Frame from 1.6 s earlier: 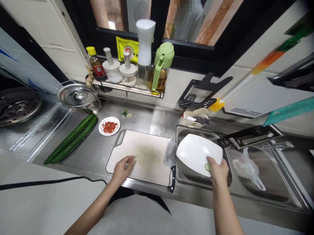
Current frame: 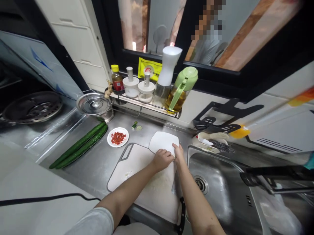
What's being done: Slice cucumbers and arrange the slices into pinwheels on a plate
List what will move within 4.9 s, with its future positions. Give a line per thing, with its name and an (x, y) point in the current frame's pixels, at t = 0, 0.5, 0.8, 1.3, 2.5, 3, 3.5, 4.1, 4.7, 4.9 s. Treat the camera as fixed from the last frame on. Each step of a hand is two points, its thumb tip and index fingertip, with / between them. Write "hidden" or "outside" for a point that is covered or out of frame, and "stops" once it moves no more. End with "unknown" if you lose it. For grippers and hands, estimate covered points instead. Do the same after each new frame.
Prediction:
long green cucumber: (83, 149) (83, 149) (83, 149) (83, 149) (81, 151) (81, 151) (83, 157) (108, 170) (110, 173) (110, 173)
thin cucumber slice: (160, 160) (144, 172) (134, 188) (133, 183) hidden hidden hidden hidden hidden hidden
left hand: (173, 159)/(171, 160) (145, 171)/(144, 175) (135, 187)/(133, 191) (133, 185)/(132, 187) (94, 146)/(92, 140) (91, 146)/(89, 140) (90, 157)/(90, 149) (111, 171)/(118, 163) (114, 176)/(119, 167) (114, 176)/(120, 168)

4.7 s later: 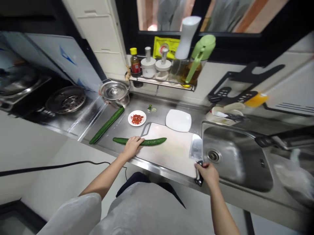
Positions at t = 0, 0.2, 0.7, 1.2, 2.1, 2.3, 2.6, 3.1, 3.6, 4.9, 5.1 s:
black-handled cleaver: (197, 155) (200, 157) (195, 157) (175, 150) (171, 151) (171, 152) (172, 152) (172, 151) (169, 149) (192, 159) (192, 159)
cucumber end piece: hidden hidden hidden hidden hidden hidden hidden hidden (165, 141) (157, 118) (149, 110)
left hand: (143, 145)/(146, 140) (143, 146)/(146, 140) (143, 146)/(146, 141) (151, 146)/(152, 138) (161, 144)/(163, 141) (161, 144)/(164, 141) (161, 145)/(164, 141) (161, 144)/(164, 141) (161, 144)/(163, 141) (159, 119)/(156, 116) (150, 110)/(148, 108)
right hand: (197, 164)/(203, 166) (199, 164)/(204, 164) (194, 163)/(194, 162) (177, 157)/(177, 159) (174, 160)/(172, 160) (174, 161)/(172, 160) (174, 160)/(172, 160) (174, 158)/(172, 158) (170, 156)/(169, 155) (192, 163)/(189, 164) (192, 163)/(190, 163)

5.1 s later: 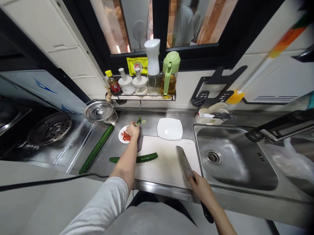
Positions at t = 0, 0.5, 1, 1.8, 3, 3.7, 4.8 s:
black-handled cleaver: (187, 170) (192, 175) (185, 169) (179, 170) (170, 168) (170, 166) (168, 166)
left hand: (138, 124)/(135, 122) (134, 121)/(133, 120) (149, 138)/(149, 135) (155, 165)/(158, 157) (158, 165)/(162, 159) stops
right hand: (189, 174)/(187, 174) (194, 180)/(192, 182) (188, 177)/(187, 179) (182, 177)/(182, 176) (175, 177)/(174, 176) (175, 177)/(174, 176) (173, 175)/(171, 173)

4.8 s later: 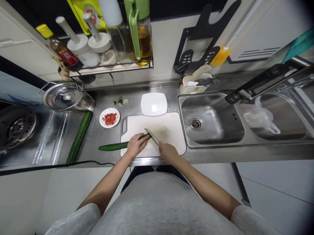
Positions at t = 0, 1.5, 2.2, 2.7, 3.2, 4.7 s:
black-handled cleaver: (156, 140) (163, 138) (168, 140) (170, 140) (163, 139) (155, 141)
thin cucumber slice: hidden (155, 134) (139, 122) stops
left hand: (146, 141)/(149, 136) (142, 129)/(142, 125) (138, 121)/(139, 121) (139, 119)/(139, 119) (145, 138)/(148, 135) (146, 142)/(149, 137)
right hand: (161, 148)/(159, 146) (172, 142)/(167, 135) (177, 145)/(174, 138) (180, 146)/(177, 139) (168, 145)/(167, 146) (164, 152)/(160, 151)

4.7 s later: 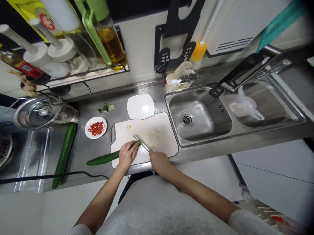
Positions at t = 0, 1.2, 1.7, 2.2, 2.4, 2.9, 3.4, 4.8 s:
black-handled cleaver: (145, 146) (145, 144) (144, 144) (144, 145) (144, 144) (154, 143) (156, 147) (163, 138)
thin cucumber slice: hidden hidden hidden hidden hidden (146, 138) (140, 143) (130, 126)
left hand: (136, 148)/(139, 142) (137, 150)/(140, 143) (137, 149)/(140, 143) (137, 149)/(139, 143) (137, 149)/(139, 142) (132, 143)/(133, 137) (145, 143)/(145, 139) (129, 133)/(130, 132)
right hand: (154, 156)/(151, 155) (152, 154)/(149, 152) (151, 154)/(149, 152) (151, 153)/(148, 152) (153, 153)/(150, 151) (162, 148)/(159, 140) (162, 151)/(158, 142) (166, 145)/(165, 145)

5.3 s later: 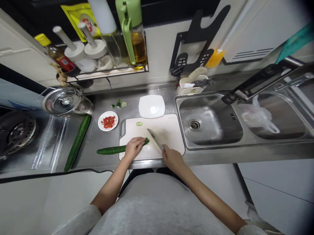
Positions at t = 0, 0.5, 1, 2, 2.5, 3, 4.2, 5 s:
black-handled cleaver: (158, 142) (154, 146) (154, 146) (153, 145) (152, 144) (152, 143) (155, 140) (165, 140)
left hand: (144, 142)/(146, 139) (143, 144)/(147, 141) (143, 144)/(147, 141) (144, 146)/(148, 142) (144, 147)/(148, 142) (144, 147)/(148, 142) (144, 144)/(147, 140) (156, 134)/(155, 133)
right hand: (164, 151)/(163, 147) (163, 157)/(161, 157) (162, 158)/(159, 157) (160, 157)/(157, 155) (160, 156)/(157, 154) (159, 155)/(156, 153) (161, 148)/(160, 146) (168, 145)/(166, 136)

